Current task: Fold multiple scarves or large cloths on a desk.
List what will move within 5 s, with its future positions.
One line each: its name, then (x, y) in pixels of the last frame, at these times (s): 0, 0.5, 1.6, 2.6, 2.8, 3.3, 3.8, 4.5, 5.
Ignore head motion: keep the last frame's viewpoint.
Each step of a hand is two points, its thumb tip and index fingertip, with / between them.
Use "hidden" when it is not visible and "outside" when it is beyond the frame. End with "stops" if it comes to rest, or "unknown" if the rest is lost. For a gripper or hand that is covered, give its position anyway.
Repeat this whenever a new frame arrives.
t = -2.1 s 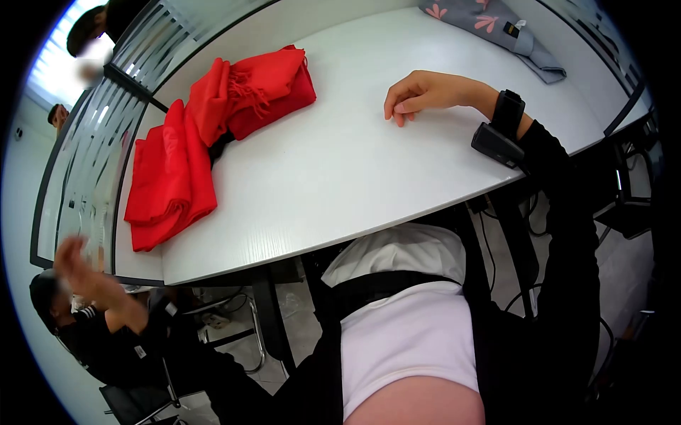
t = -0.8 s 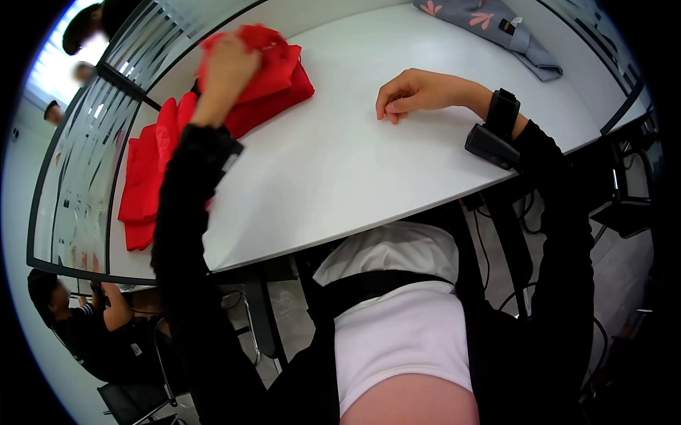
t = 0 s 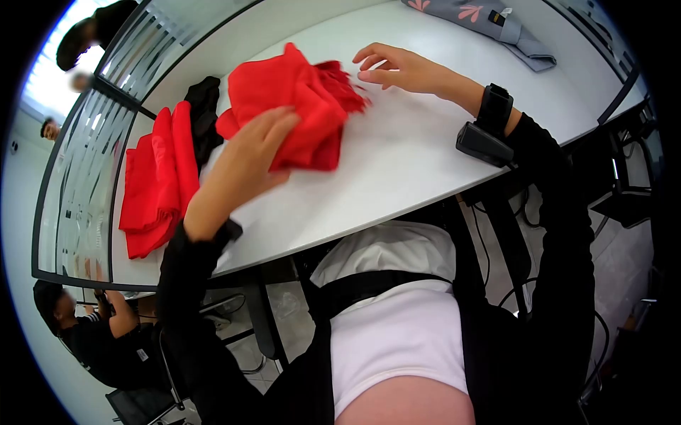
red fringed scarf bundle: (289, 108) (298, 124) (74, 341) (92, 244) (92, 246) (89, 251) stops
gray and pink floral cloth: (481, 18) (481, 18) (481, 18) (481, 18) (481, 18) (473, 10) (404, 58) (320, 81) (301, 98)
left hand: (282, 164)/(291, 113) (262, 121)/(267, 131) (91, 313)/(83, 314) (111, 281)/(112, 275) (111, 283)/(113, 278) (93, 314)/(92, 309) (282, 157)/(275, 120) (309, 103)/(306, 96) (262, 91)/(268, 72)
right hand: (362, 78)/(358, 69) (326, 115)/(326, 75) (335, 150)/(319, 145) (335, 142)/(328, 150) (342, 137)/(336, 145) (473, 28)/(475, 6) (388, 22)/(390, 34) (372, 81)/(343, 50) (357, 39)/(345, 30)

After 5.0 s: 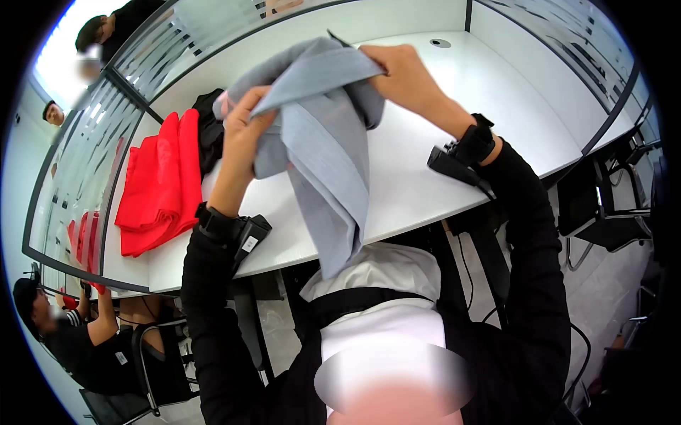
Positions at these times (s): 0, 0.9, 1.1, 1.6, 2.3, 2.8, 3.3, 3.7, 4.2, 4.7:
gray and pink floral cloth: (314, 122) (311, 98) (311, 95) (306, 104) (341, 149) (299, 121) (326, 162) (328, 167) (331, 243) (328, 187)

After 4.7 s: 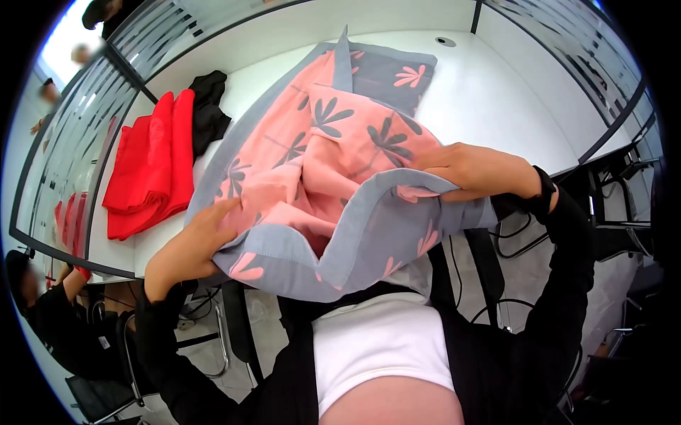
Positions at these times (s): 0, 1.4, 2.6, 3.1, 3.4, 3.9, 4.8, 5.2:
gray and pink floral cloth: (325, 175) (275, 7) (342, 170) (348, 185) (348, 184) (354, 213) (341, 196) (342, 192)

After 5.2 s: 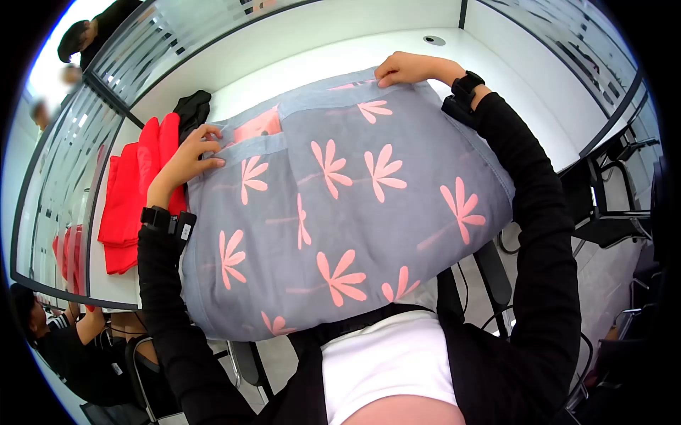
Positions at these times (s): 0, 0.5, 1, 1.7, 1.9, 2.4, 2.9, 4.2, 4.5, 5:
gray and pink floral cloth: (338, 207) (338, 206) (342, 205) (338, 204) (333, 195) (316, 154) (270, 92) hidden (341, 161) (333, 164)
left hand: (220, 163)/(213, 158) (211, 174)/(208, 160) (199, 189)/(206, 167) (173, 159)/(164, 158) (157, 153)/(150, 155) (96, 145)/(90, 146) (43, 129)/(41, 136) unknown
right hand: (381, 86)/(389, 85) (401, 87)/(404, 81) (402, 81)/(406, 79) (403, 79)/(411, 78) (414, 64)/(420, 64) (454, 3)/outside unknown

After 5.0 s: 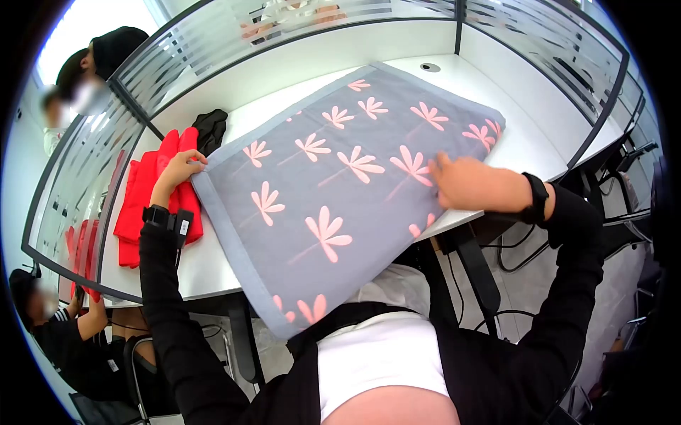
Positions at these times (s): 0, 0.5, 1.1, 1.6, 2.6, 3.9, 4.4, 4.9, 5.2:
gray and pink floral cloth: (335, 181) (375, 179) (379, 178) (362, 170) (339, 145) (331, 135) (332, 139) (330, 139) (327, 165)
left hand: (203, 167)/(204, 164) (249, 284)/(255, 275) (290, 156)/(289, 141) (197, 121)/(190, 102) (237, 175)/(229, 159) (234, 188)/(238, 177) (239, 195)/(243, 185) (261, 214)/(257, 188) (320, 318)/(333, 257)
right hand: (446, 195)/(446, 174) (457, 106)/(450, 86) (475, 124)/(466, 109) (499, 77)/(491, 57) (444, 103)/(439, 90) (437, 121)/(434, 123) (436, 119)/(434, 121) (420, 144)/(409, 133) (437, 147)/(404, 130)

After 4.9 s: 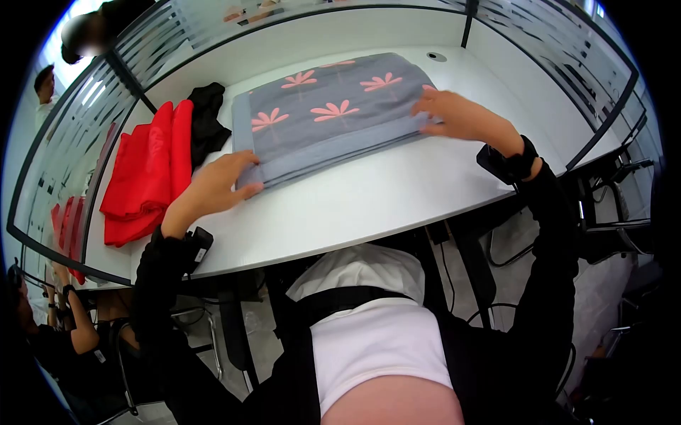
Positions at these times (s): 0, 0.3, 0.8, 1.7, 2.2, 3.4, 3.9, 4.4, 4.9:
gray and pink floral cloth: (335, 117) (331, 143) (342, 147) (358, 123) (358, 122) (341, 187) (333, 152) stops
left hand: (259, 191)/(255, 163) (321, 304)/(337, 238) (279, 186)/(278, 155) (267, 131)/(261, 116) (279, 139)/(280, 133) (245, 294)/(267, 274) (249, 132)/(252, 125) (259, 128)/(259, 117) (252, 123)/(248, 131)
right hand: (428, 129)/(417, 118) (443, 134)/(411, 114) (419, 207)/(394, 190) (430, 103)/(408, 88) (399, 158)/(378, 146) (442, 226)/(433, 216) (383, 106)/(392, 108) (379, 98)/(372, 91) (381, 94)/(385, 93)

